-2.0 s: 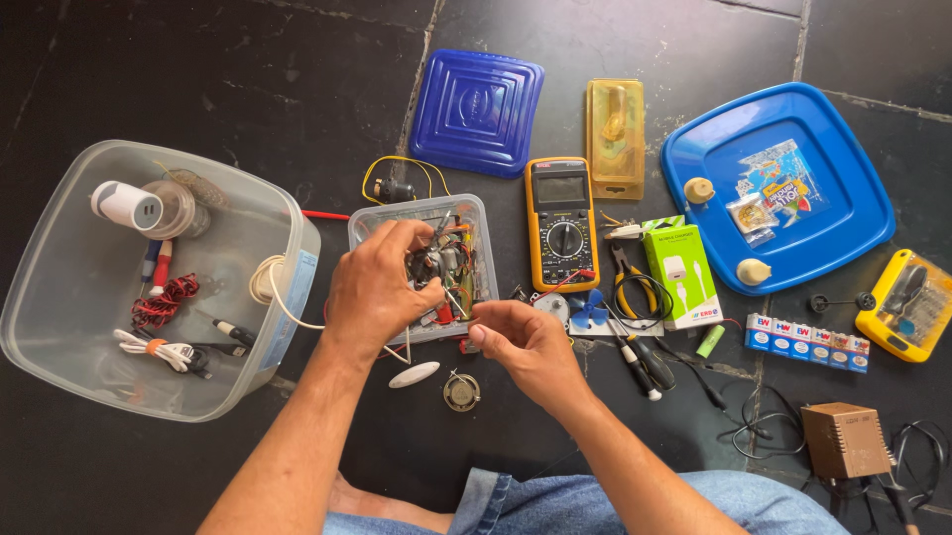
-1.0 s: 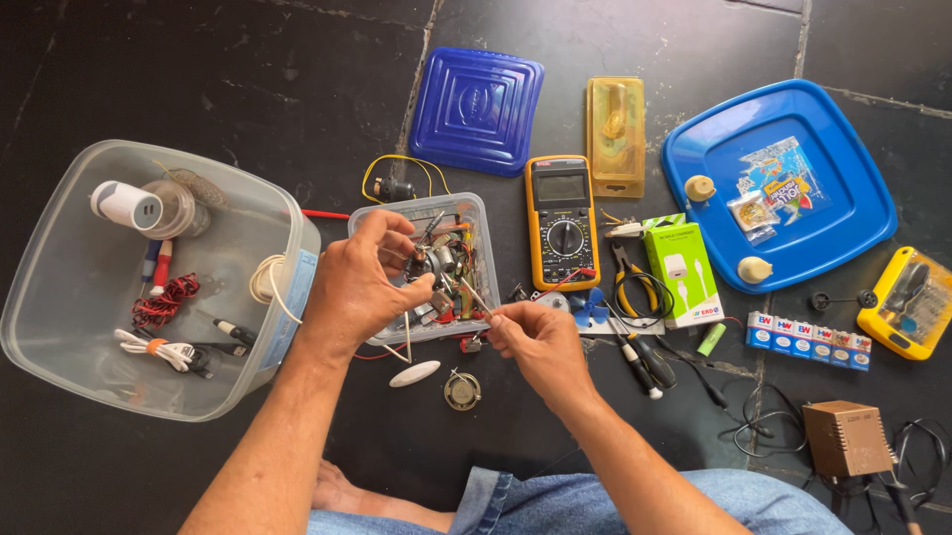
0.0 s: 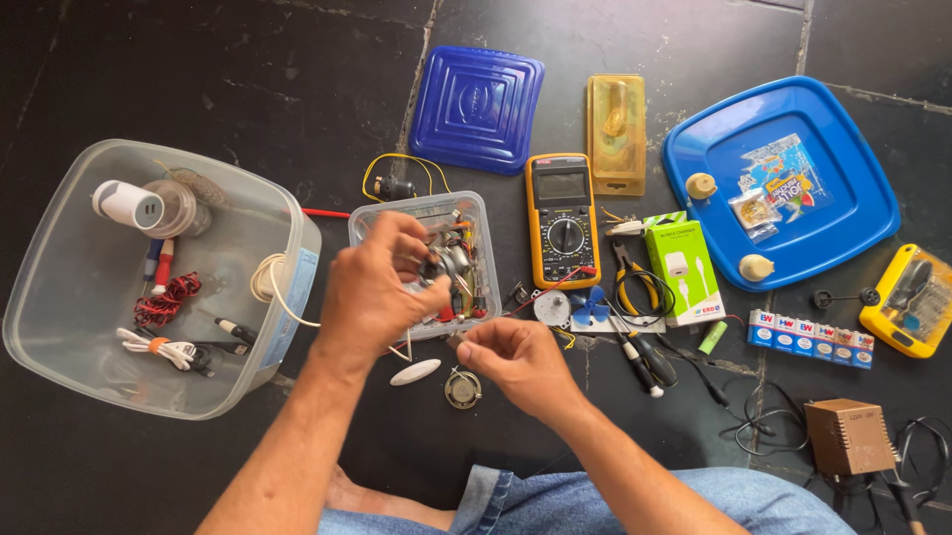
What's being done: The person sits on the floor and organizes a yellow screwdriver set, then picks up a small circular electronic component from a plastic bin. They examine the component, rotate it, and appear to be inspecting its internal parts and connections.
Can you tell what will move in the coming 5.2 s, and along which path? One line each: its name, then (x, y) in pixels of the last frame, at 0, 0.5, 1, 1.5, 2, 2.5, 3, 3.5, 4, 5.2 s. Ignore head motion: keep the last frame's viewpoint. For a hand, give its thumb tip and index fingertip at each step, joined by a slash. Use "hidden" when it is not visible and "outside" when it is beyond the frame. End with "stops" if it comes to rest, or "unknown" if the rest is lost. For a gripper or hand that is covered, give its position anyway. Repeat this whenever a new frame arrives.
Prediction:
round metal speaker with clinging metal bits: (431, 267) (415, 272) (425, 323) (459, 315) (449, 317) (458, 342) (426, 323) (435, 320) (415, 315) (415, 310)
dark screwdriver bit: hidden hidden hidden (500, 294) (491, 291) (487, 323) hidden hidden hidden hidden
left hand: (449, 277)/(421, 233) (431, 283)/(403, 237) (429, 351)/(410, 281) (468, 348)/(457, 269) (481, 343)/(474, 283) (473, 366)/(478, 306) (446, 346)/(439, 288) (456, 343)/(449, 292) (438, 336)/(431, 285) (442, 340)/(432, 280)
right hand: (464, 350)/(462, 346) (476, 332)/(473, 307) (489, 321)/(470, 303) (485, 320)/(470, 283) (483, 322)/(472, 287) (506, 308)/(499, 302) (513, 307)/(507, 258) (476, 330)/(477, 312) (502, 301)/(500, 295) (469, 343)/(461, 308)

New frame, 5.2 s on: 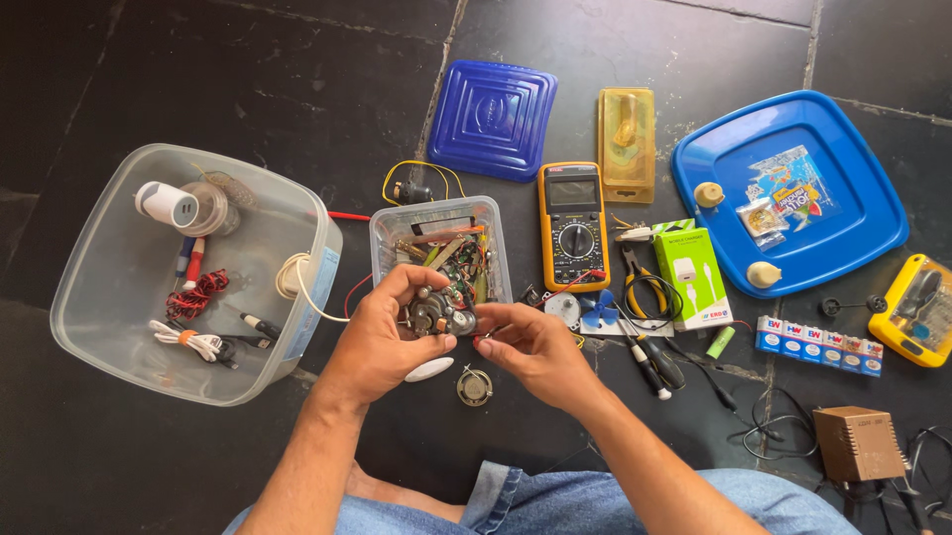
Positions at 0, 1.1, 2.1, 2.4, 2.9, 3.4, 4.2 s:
round metal speaker with clinging metal bits: (431, 314) (434, 318) (443, 320) (408, 300) (400, 295) stops
thin silver metal rod: hidden hidden (472, 324) (498, 302) (495, 299) (467, 294) (467, 294)
left hand: (457, 342)/(448, 285) (464, 334)/(451, 293) (468, 335)/(451, 300) (434, 304)/(414, 281) stops
right hand: (482, 347)/(475, 313) (480, 354)/(460, 321) (493, 335)/(489, 321) (514, 308)/(510, 301) (503, 317)/(504, 305) (517, 310)/(509, 281) (509, 420)/(521, 402)

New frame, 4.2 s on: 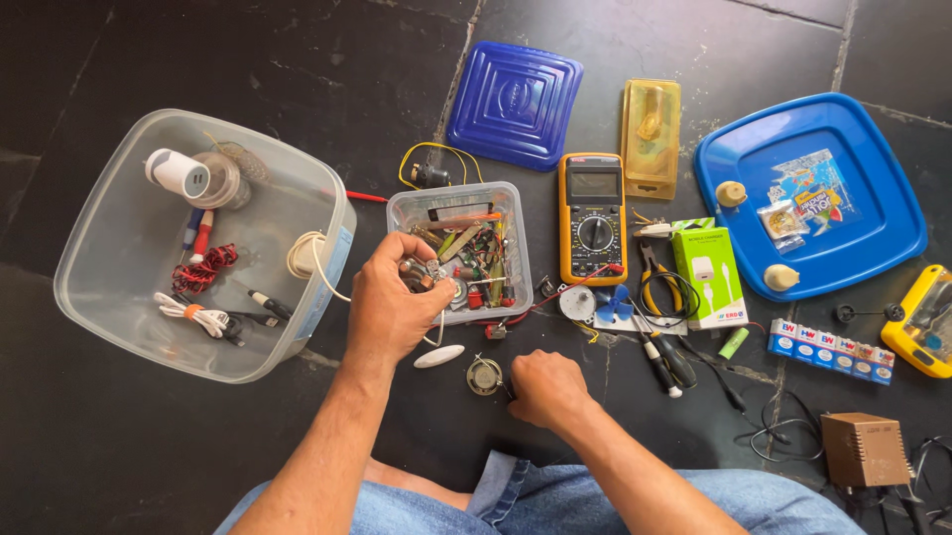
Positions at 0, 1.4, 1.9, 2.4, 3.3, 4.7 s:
round metal speaker with clinging metal bits: (419, 275) (446, 284) (479, 311) (479, 310) (467, 303) (468, 302)
left hand: (452, 282)/(429, 260) (478, 302)/(464, 256) (496, 333)/(498, 276) (497, 327)/(485, 287) (491, 321)/(472, 277) (474, 310)/(475, 274)
right hand: (517, 409)/(529, 392) (517, 313)/(515, 270) (523, 300)/(504, 280) (518, 309)/(514, 298) (503, 321)/(499, 297) (537, 289)/(527, 278)

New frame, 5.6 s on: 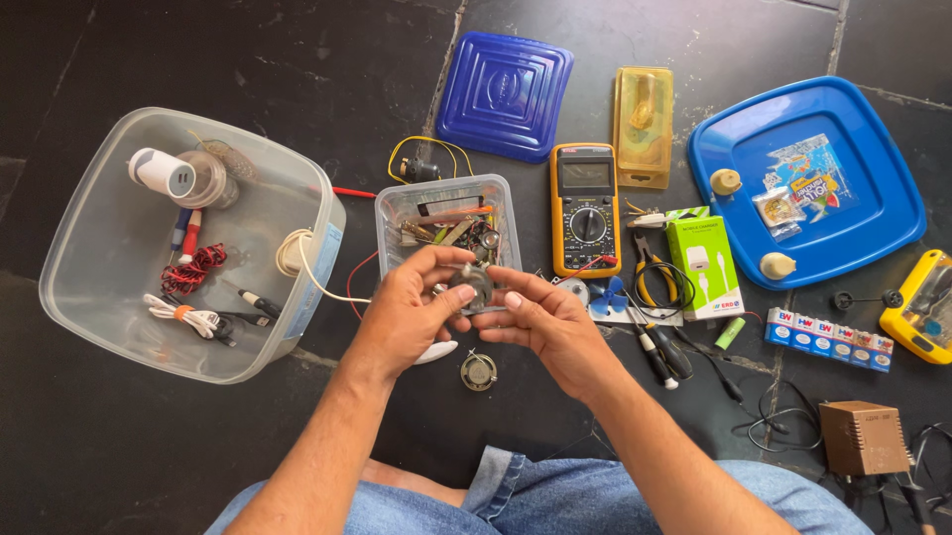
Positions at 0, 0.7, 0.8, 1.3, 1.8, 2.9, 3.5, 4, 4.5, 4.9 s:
round metal speaker with clinging metal bits: (472, 288) (493, 293) (493, 293) (491, 306) (497, 294) (495, 295) (495, 285) stops
left hand: (471, 292)/(473, 260) (456, 273)/(475, 266) (452, 272)/(474, 264) (476, 282)/(483, 282) (452, 272)/(452, 259) (444, 274)/(446, 262) (483, 298)/(476, 277) (479, 292)/(471, 285) (473, 298)/(478, 276) (468, 298)/(462, 287)
right hand: (511, 298)/(489, 272) (514, 298)/(497, 279) (513, 298)/(496, 278) (512, 302)/(489, 288) (513, 297)/(498, 280) (511, 299)/(497, 284) (507, 304)/(503, 284) stops

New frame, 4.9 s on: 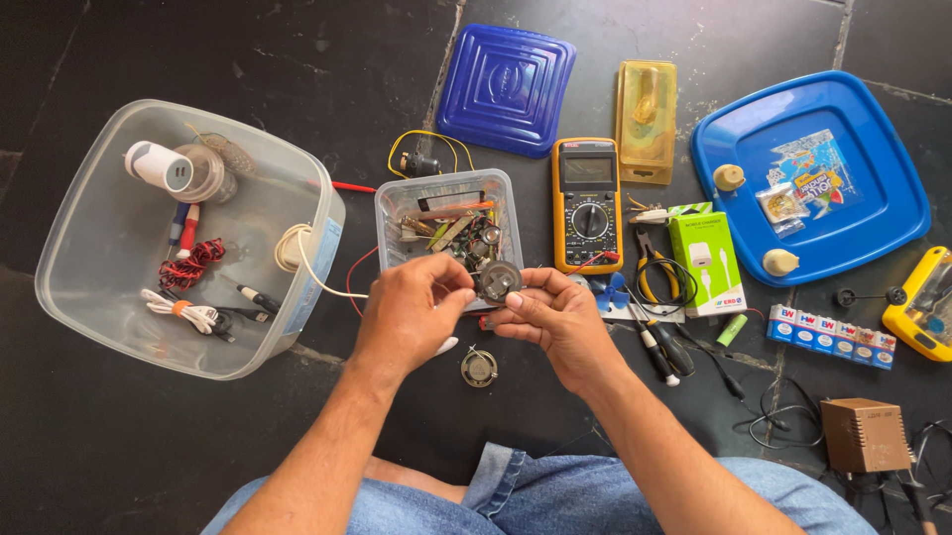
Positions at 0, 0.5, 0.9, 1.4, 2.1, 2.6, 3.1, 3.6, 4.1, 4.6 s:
round metal speaker with clinging metal bits: (500, 281) (499, 283) (498, 289) (494, 288) (501, 288) (489, 301) (490, 311) (501, 312) (503, 298) (514, 290)
small dark round metal piece: hidden hidden hidden hidden hidden hidden hidden hidden (487, 291) (451, 269)
left hand: (470, 295)/(465, 284) (488, 303)/(487, 280) (490, 303)/(487, 284) (456, 273)/(460, 262) (491, 292)/(490, 273) (493, 322)/(497, 284) (493, 330)/(491, 296) (506, 333)/(495, 300) (495, 314)/(485, 282) (461, 288)/(443, 258)
right hand: (513, 297)/(512, 280) (507, 302)/(509, 287) (504, 306)/(508, 291) (506, 301)/(508, 287) (511, 304)/(509, 288) (507, 307)/(503, 293) (514, 295)/(503, 297) (521, 291)/(490, 286) (523, 289)/(496, 277) (534, 284)/(515, 270)

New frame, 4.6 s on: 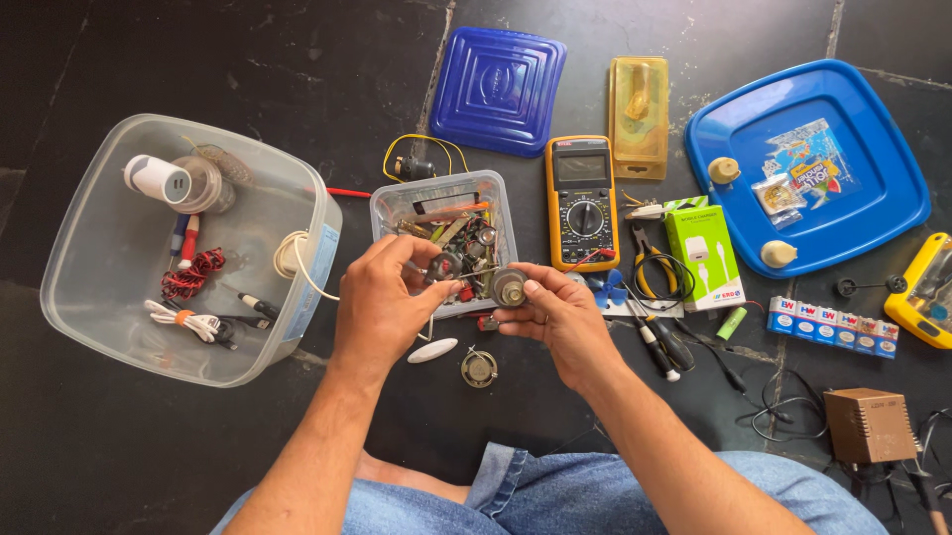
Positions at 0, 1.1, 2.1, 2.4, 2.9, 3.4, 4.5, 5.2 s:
round metal speaker with clinging metal bits: (509, 288) (502, 289) (491, 295) (490, 296) (495, 290) (495, 294) (516, 278) (507, 285)
left hand: (454, 288)/(434, 258) (472, 295)/(472, 261) (479, 300)/(473, 290) (481, 299)/(477, 292) (479, 295)/(481, 287) (489, 295)/(487, 287) (458, 278)/(458, 275) (474, 284)/(466, 247)
right hand: (528, 281)/(509, 268) (520, 283)/(500, 270) (497, 305)/(502, 297) (501, 303)/(505, 292) (495, 305)/(495, 269) (508, 296)/(493, 274) (528, 276)/(520, 254) (516, 283)/(503, 256)

